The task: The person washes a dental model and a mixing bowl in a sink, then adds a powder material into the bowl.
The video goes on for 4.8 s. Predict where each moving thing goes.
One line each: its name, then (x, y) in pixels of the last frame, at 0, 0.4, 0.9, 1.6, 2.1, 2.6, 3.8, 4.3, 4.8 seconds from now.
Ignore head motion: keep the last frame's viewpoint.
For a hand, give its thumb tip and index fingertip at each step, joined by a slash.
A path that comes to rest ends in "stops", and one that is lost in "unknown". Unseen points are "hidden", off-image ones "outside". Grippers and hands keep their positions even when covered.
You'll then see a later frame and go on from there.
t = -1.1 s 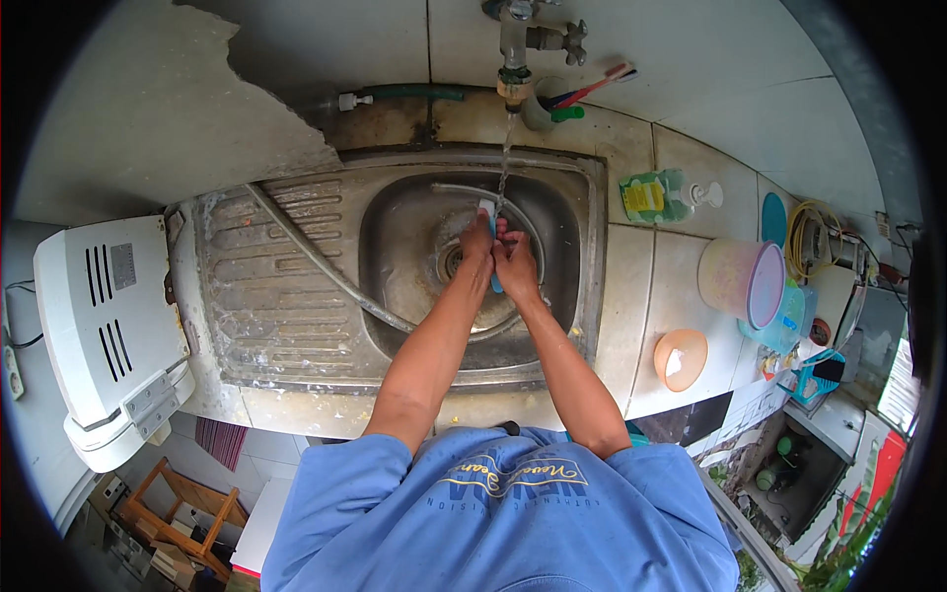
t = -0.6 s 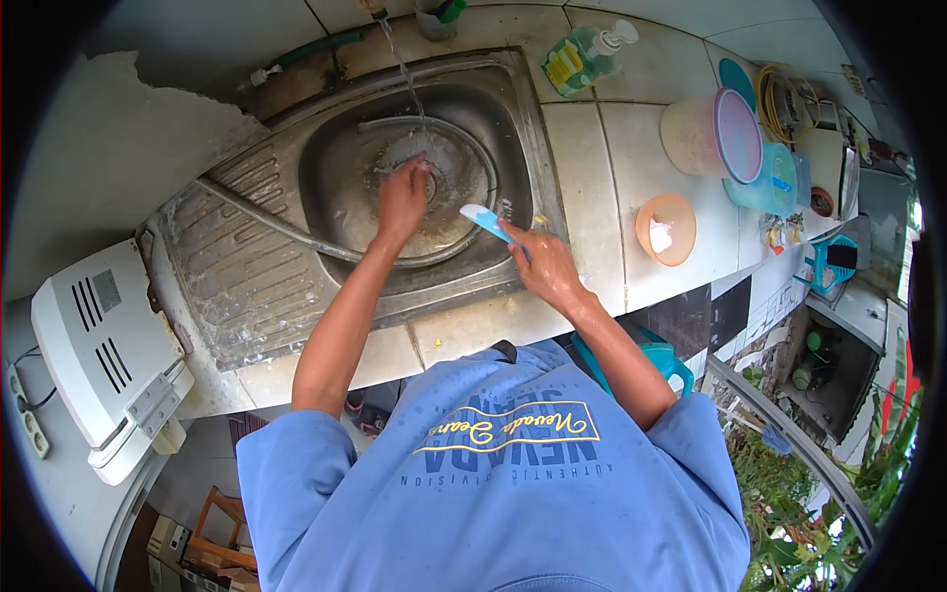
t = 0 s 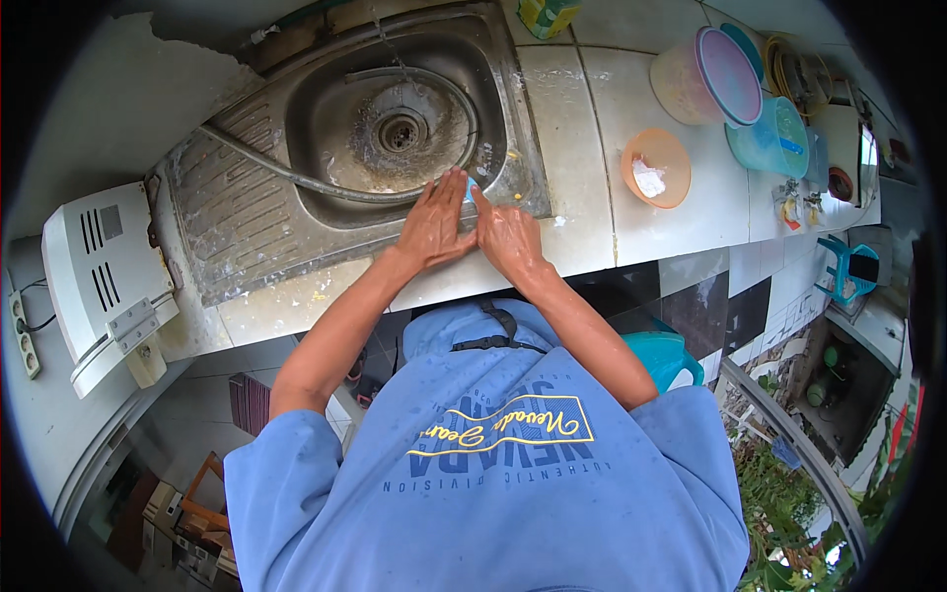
light blue scrub brush: (475, 200) (481, 201) (502, 209) (478, 187) (494, 198) (458, 116) (424, 64) (419, 63) (401, 58)
left hand: (481, 239)/(469, 180) (490, 242)/(469, 179) (487, 249)/(471, 201) (483, 228)/(472, 179) (496, 199)/(510, 199) (439, 85)/(464, 91) (406, 35)/(422, 30) (407, 36)/(417, 30) (377, 24)/(401, 22)
right hand: (487, 231)/(482, 197) (498, 229)/(489, 196) (514, 225)/(503, 209) (496, 215)/(486, 191) (507, 215)/(507, 195) (454, 123)/(460, 104) (430, 79)/(434, 70) (428, 81)/(429, 76) (406, 67)/(410, 72)

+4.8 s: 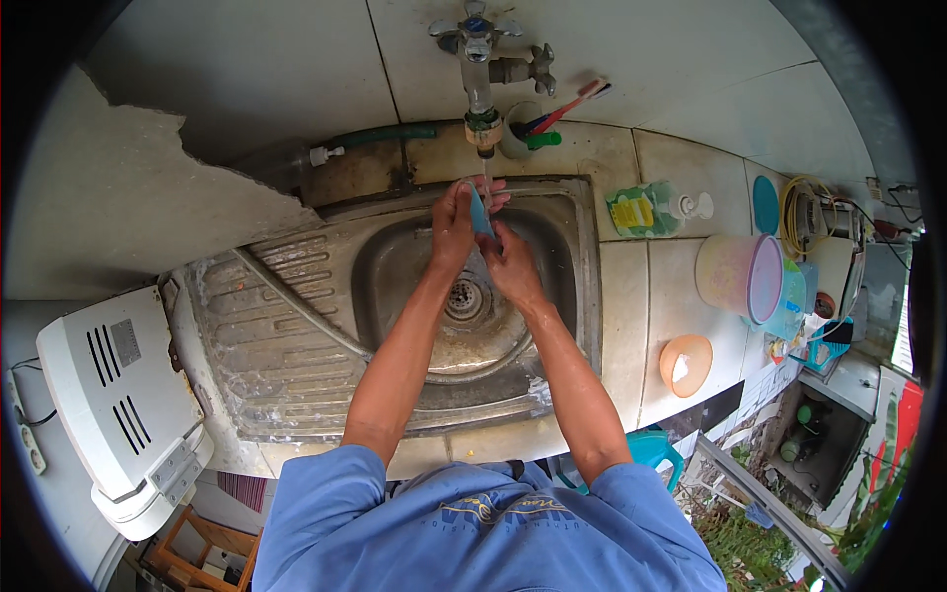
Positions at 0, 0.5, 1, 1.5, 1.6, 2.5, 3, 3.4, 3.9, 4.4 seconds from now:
light blue scrub brush: (482, 225) (487, 230) (492, 243) (497, 244) (498, 245) (500, 252) (503, 250) (503, 255) (495, 233) (500, 239)
left hand: (467, 181)/(488, 179) (468, 178)/(494, 191) (475, 201)/(497, 200) (479, 198)/(496, 193) (480, 198)/(497, 195) (481, 198)/(499, 195) (481, 204)/(502, 197) (488, 209)/(501, 199) (472, 176)/(491, 178) (476, 181)/(491, 177)
right hand: (484, 234)/(484, 236) (489, 249)/(484, 241) (483, 248)/(485, 248) (511, 225)/(491, 263) (511, 226)/(492, 266) (511, 232)/(495, 271) (515, 234)/(498, 276) (514, 235)/(499, 277) (505, 242)/(489, 255) (509, 243)/(488, 261)

